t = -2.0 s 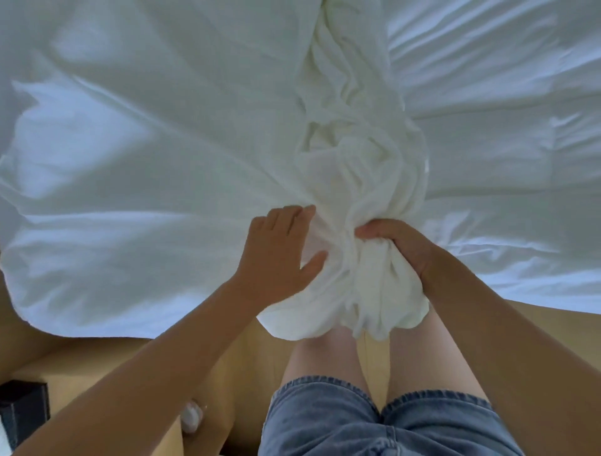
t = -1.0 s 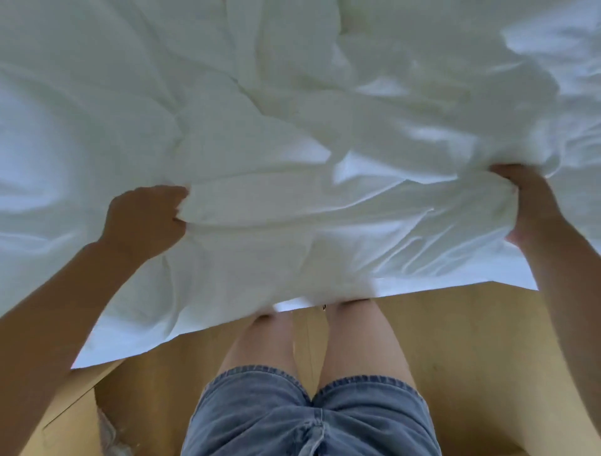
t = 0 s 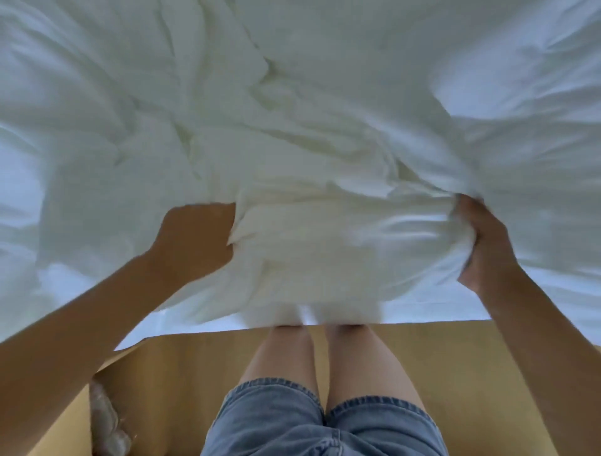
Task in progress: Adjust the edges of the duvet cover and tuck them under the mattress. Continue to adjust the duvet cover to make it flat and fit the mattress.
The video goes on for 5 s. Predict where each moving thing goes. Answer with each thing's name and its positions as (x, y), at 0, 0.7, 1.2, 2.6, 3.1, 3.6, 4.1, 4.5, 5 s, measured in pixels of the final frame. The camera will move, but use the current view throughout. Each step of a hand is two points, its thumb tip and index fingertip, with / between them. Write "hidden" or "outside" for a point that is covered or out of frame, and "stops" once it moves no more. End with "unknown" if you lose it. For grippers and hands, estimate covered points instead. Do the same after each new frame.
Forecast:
white duvet cover: (244, 155) (283, 190) outside stops
left hand: (225, 237)/(225, 221) (341, 327)/(319, 303) outside outside outside outside outside outside outside
right hand: (451, 197)/(439, 193) (468, 332)/(477, 318) outside outside outside outside outside outside outside

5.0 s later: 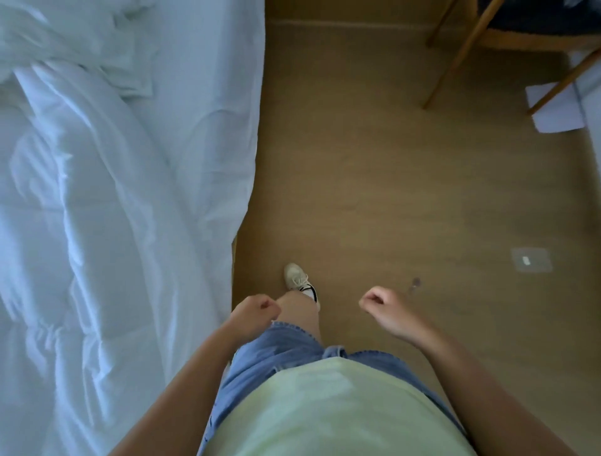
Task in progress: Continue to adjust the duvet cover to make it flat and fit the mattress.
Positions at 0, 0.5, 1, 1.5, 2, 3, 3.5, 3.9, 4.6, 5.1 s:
white duvet cover: (70, 38) (70, 38) (70, 38) (70, 38) (49, 77) outside (123, 19) (102, 18) (93, 41) outside
left hand: (276, 309)/(279, 316) (247, 121)/(248, 126) (212, 12)/(215, 16) outside outside outside outside outside outside outside
right hand: (357, 299)/(360, 309) (300, 109)/(304, 117) outside outside outside outside outside outside outside outside

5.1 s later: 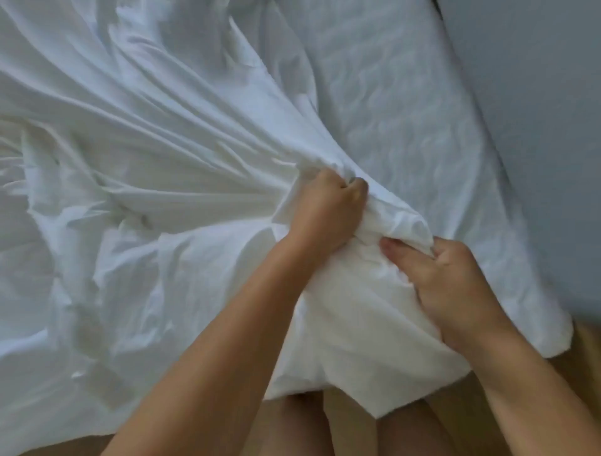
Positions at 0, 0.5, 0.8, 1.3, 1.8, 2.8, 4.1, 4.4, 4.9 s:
white duvet cover: (197, 188) (284, 199) (229, 179) (151, 144) (126, 121) (141, 135) (251, 58) (259, 33) (255, 53)
left hand: (354, 179)/(342, 206) (388, 207)/(367, 210) (307, 179)/(284, 196) (184, 207)/(181, 231) (134, 106)/(136, 114) (103, 124)/(107, 134) (359, 73)/(343, 116) (346, 26)/(348, 49) (287, 27)/(291, 10)
right hand: (372, 241)/(369, 253) (420, 276)/(429, 284) (331, 215)/(342, 210) (199, 225)/(213, 221) (162, 145)/(200, 108) (218, 116)/(230, 117) (350, 107)/(379, 115) (356, 68)/(358, 69) (327, 46)/(337, 26)

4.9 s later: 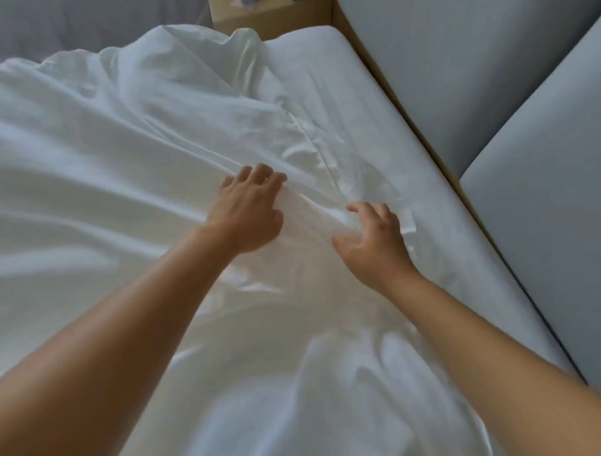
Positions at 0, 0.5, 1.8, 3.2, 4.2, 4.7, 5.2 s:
white duvet cover: (225, 254) (213, 218) (229, 237) outside outside hidden outside
left hand: (278, 205)/(283, 181) (233, 164)/(211, 188) (345, 257)/(305, 220) outside unknown
right hand: (335, 235)/(346, 207) (278, 181)/(305, 175) (334, 195)/(360, 180) outside unknown

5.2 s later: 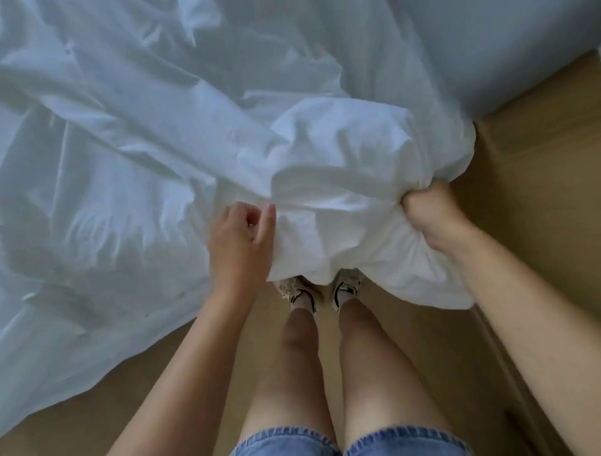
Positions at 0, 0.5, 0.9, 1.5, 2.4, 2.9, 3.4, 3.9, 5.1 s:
white duvet cover: (216, 160) (159, 163) (142, 177) (76, 176) (96, 150) (80, 160) (49, 159) (61, 155) outside
left hand: (266, 207)/(262, 224) (206, 247)/(172, 253) (90, 269)/(62, 268) (78, 234)/(96, 226) (72, 237)/(98, 225) (70, 242)/(60, 227) (16, 269)/(42, 233) (39, 252)/(67, 226) outside
right hand: (399, 199)/(388, 177) (293, 231)/(328, 184) (197, 222)/(200, 229) (97, 259)/(97, 261) (129, 253)/(147, 207) (151, 251)/(141, 217) (131, 239)/(122, 221) (128, 244)/(124, 221) (116, 226)/(135, 223)

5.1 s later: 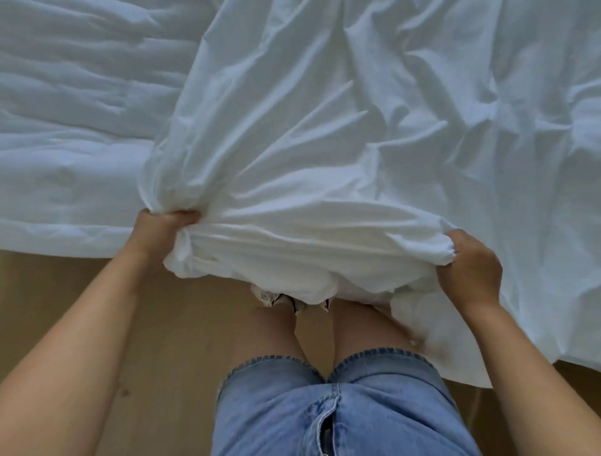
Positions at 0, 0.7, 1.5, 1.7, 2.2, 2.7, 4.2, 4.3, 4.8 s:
white duvet cover: (376, 160) (281, 148) (175, 136) (172, 129) (35, 103) (45, 107) (46, 107) (16, 104) outside
left hand: (201, 212)/(187, 198) (207, 209)/(203, 206) (79, 196)/(105, 193) (118, 216)/(117, 204) outside outside outside/(19, 151) outside outside
right hand: (448, 248)/(443, 247) (279, 205)/(276, 188) (160, 220)/(152, 177) (162, 196)/(164, 188) (161, 169)/(146, 164) (42, 195)/(60, 146) (38, 152)/(39, 152) (24, 148)/(25, 150) (21, 180)/(45, 181)

